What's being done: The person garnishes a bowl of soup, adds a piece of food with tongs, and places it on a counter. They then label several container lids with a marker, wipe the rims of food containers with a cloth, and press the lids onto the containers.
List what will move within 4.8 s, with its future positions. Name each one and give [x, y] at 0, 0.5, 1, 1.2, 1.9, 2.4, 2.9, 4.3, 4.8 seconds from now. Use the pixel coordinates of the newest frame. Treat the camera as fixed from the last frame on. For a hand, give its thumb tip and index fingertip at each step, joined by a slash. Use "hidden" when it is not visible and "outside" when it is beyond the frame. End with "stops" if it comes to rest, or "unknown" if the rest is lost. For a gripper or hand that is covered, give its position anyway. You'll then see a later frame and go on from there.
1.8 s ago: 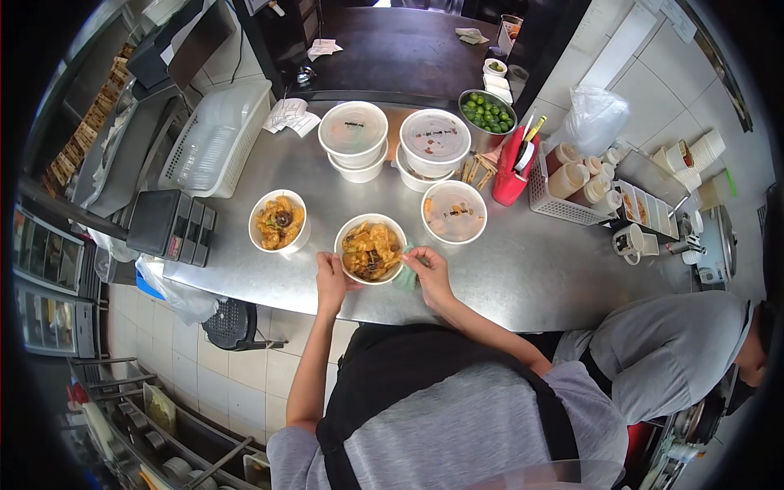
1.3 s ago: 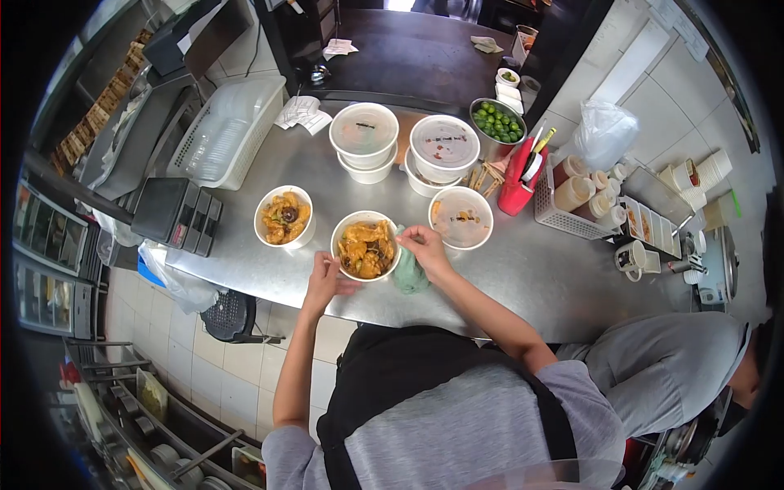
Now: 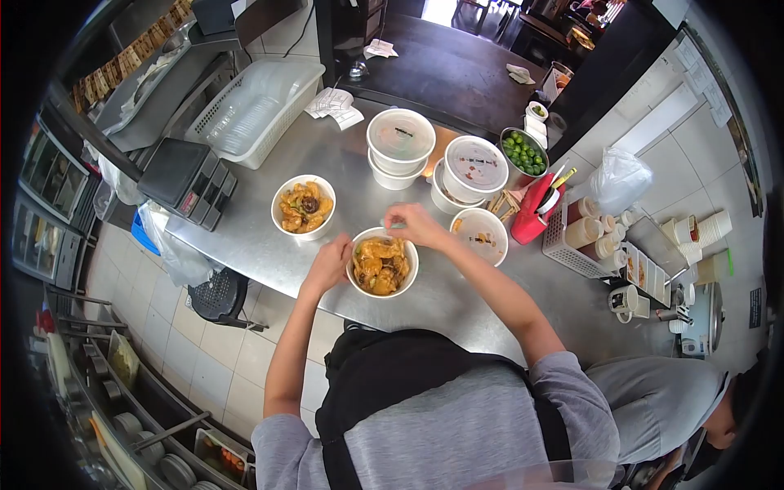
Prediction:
white paper bowl of fried food: [381, 263] [382, 268] [382, 255] [387, 245] [404, 218] stops
white paper bowl of food with mushroom: [304, 206] [304, 206] [304, 206] [304, 206] [304, 206] [303, 207] [283, 198] [279, 222] [280, 217]
green cloth: [398, 225] [414, 233] [419, 231] [421, 263] [376, 279] [316, 246] [268, 248] [293, 235] [298, 232]
left hand: [353, 244]/[347, 249] [352, 249]/[347, 255] [344, 247]/[346, 253] [353, 248]/[356, 251] [347, 263]/[349, 262] [273, 213]/[273, 216] [264, 223]/[262, 227] [254, 201]/[252, 206] [249, 206]/[249, 213]
right hand: [390, 232]/[392, 224] [405, 239]/[405, 233] [413, 242]/[417, 236] [417, 253]/[424, 251] [398, 262]/[394, 246] [339, 227]/[342, 227] [296, 234]/[301, 233] [283, 193]/[282, 186] [298, 195]/[299, 190]

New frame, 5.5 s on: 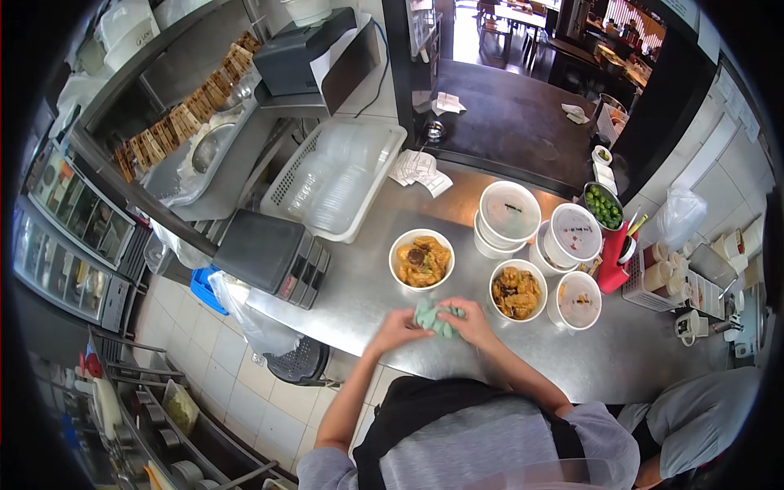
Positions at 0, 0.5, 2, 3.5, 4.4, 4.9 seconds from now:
green cloth: [435, 318] [467, 302] [506, 326] [495, 334] [505, 351] [524, 353]
clear plastic lid: hidden hidden [548, 226] [495, 379] [518, 378] [518, 367]
clear plastic lid: hidden hidden [445, 200] [420, 256] stops
left hand: [430, 334]/[428, 322] [319, 145]/[320, 140] [438, 245]/[436, 243] [493, 280]/[488, 282] [473, 296]/[469, 301] [476, 299]/[472, 303]
right hand: [442, 320]/[440, 308] [449, 330]/[442, 315] [580, 229]/[586, 212] [481, 343]/[481, 340] [512, 343]/[515, 340] [519, 327]/[519, 320]

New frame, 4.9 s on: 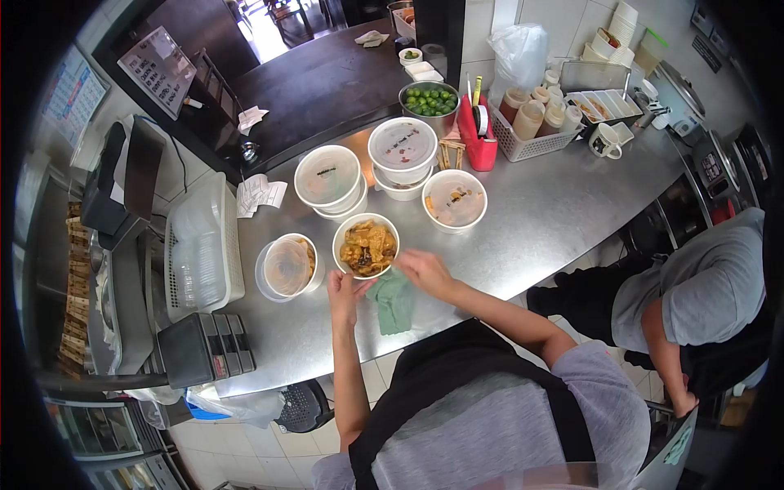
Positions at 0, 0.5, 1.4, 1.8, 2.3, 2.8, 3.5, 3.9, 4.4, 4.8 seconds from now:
green cloth: [391, 300] [394, 300] [396, 297] [397, 296] [398, 294] [400, 296] [400, 288] [398, 292] [402, 283] [407, 280]
clear plastic lid: [430, 301] [424, 297] [420, 290] [425, 295] [427, 289] [452, 304] [427, 303] [428, 308] [426, 290] [439, 279]
left hand: [350, 270]/[350, 275] [351, 272]/[351, 276] [390, 280]/[347, 224] stops
right hand: [402, 266]/[397, 262] [402, 255]/[399, 253] [407, 254]/[402, 249] [406, 259]/[401, 255] [405, 252]/[400, 250] [428, 266]/[426, 259] [404, 263]/[397, 255] [407, 267]/[394, 261] [408, 253]/[398, 246] [420, 240]/[418, 231]

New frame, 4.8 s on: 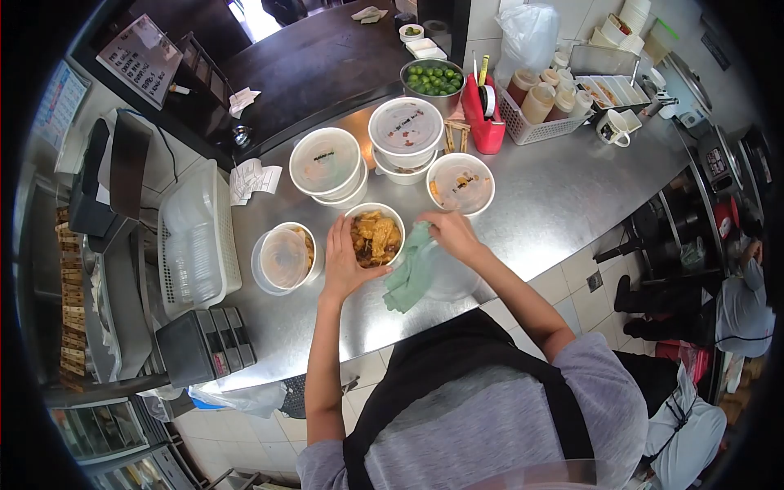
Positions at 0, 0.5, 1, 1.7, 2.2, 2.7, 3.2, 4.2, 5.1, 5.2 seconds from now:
white paper bowl of fried food: [374, 236] [360, 249] [360, 249] [373, 249] stops
clear plastic lid: [445, 269] [390, 265] [361, 248] [374, 248] stops
left hand: [389, 270]/[350, 218] [328, 251]/[311, 232] [334, 246]/[330, 237] [343, 229]/[348, 223] [346, 227]/[351, 227] [314, 249]/[299, 234] [253, 262]/[254, 257] [262, 257]/[253, 246] [258, 249]/[262, 248] [257, 257]/[260, 256]
right hand: [425, 228]/[422, 220] [390, 233]/[384, 230] [371, 219]/[368, 212] [370, 213]/[378, 221] [365, 215]/[375, 220] [342, 218]/[340, 211] [291, 215]/[290, 216] [282, 251]/[263, 227] [270, 232]/[270, 220] [268, 242]/[256, 218]

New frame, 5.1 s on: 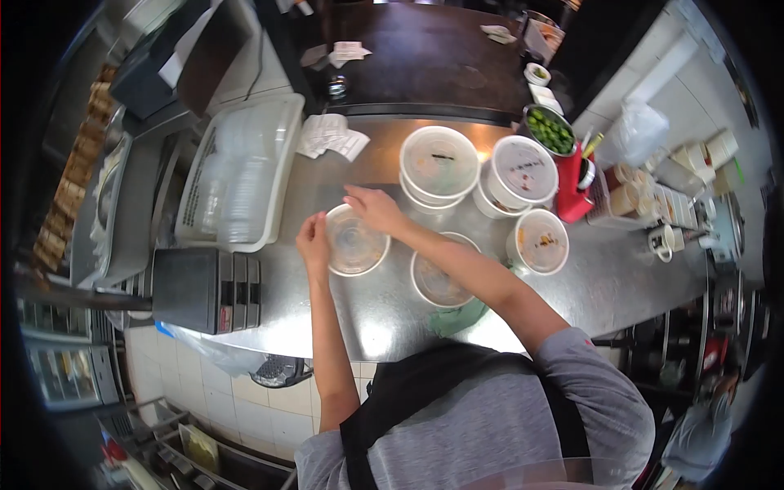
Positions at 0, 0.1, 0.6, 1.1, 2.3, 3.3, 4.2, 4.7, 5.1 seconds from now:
strip of clear tape: hidden hidden hidden hidden hidden [468, 268] [428, 268] [435, 267] hidden
left hand: [321, 214]/[323, 215] [316, 222]/[317, 221] [312, 249]/[314, 251] [589, 212]/[587, 215] [584, 204]/[580, 187] [416, 249]/[401, 235] [395, 281]/[377, 273] [396, 284]/[408, 261] [407, 271]/[412, 266]
right hand: [345, 204]/[346, 190] [342, 214]/[341, 183] [508, 240]/[507, 231] [585, 185]/[577, 186] [598, 310]/[591, 306] [510, 280]/[509, 292] [469, 256]/[468, 257] [476, 247]/[458, 235] [516, 266]/[490, 265]

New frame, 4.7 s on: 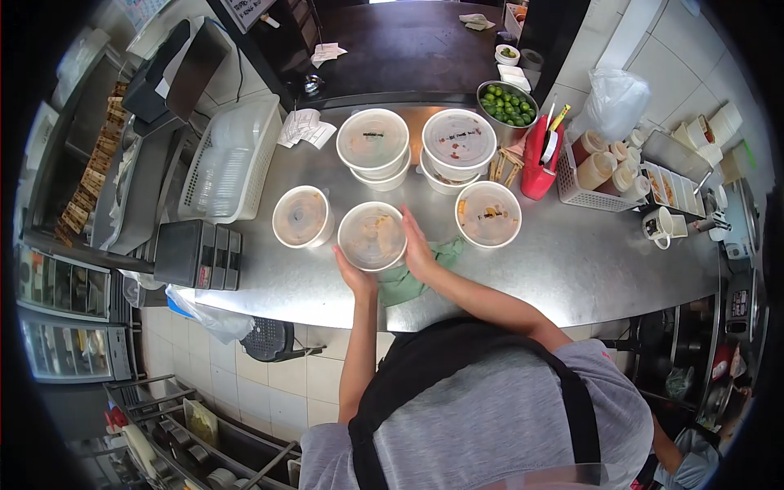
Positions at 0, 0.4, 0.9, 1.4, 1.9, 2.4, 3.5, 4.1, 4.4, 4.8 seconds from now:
white paper bowl of food with mushroom: [303, 217] [303, 217] [303, 217] [303, 217] [303, 217] [303, 217] [295, 226] [279, 221] stops
clear plastic lid: [300, 216] [300, 216] [300, 216] [300, 216] [300, 216] [300, 216] [295, 225] [279, 221] stops
strip of clear tape: hidden hidden hidden [570, 217] [484, 216] [380, 217] [306, 226] hidden hidden hidden
left hand: [332, 249]/[350, 231] [343, 238]/[357, 236] [494, 196]/[498, 192] [545, 163]/[547, 178] [546, 180]/[540, 184] [345, 170]/[328, 158] [284, 202]/[291, 200] [299, 208]/[286, 187] [317, 226]/[297, 194] [317, 256]/[320, 213]
right hand: [409, 216]/[400, 208] [440, 232]/[420, 233] [552, 167]/[563, 163] [562, 257]/[568, 257] [546, 285]/[544, 283] [438, 277]/[428, 273] [328, 251]/[327, 255] [316, 300]/[303, 282] [440, 97]/[430, 88] [556, 108]/[560, 110]

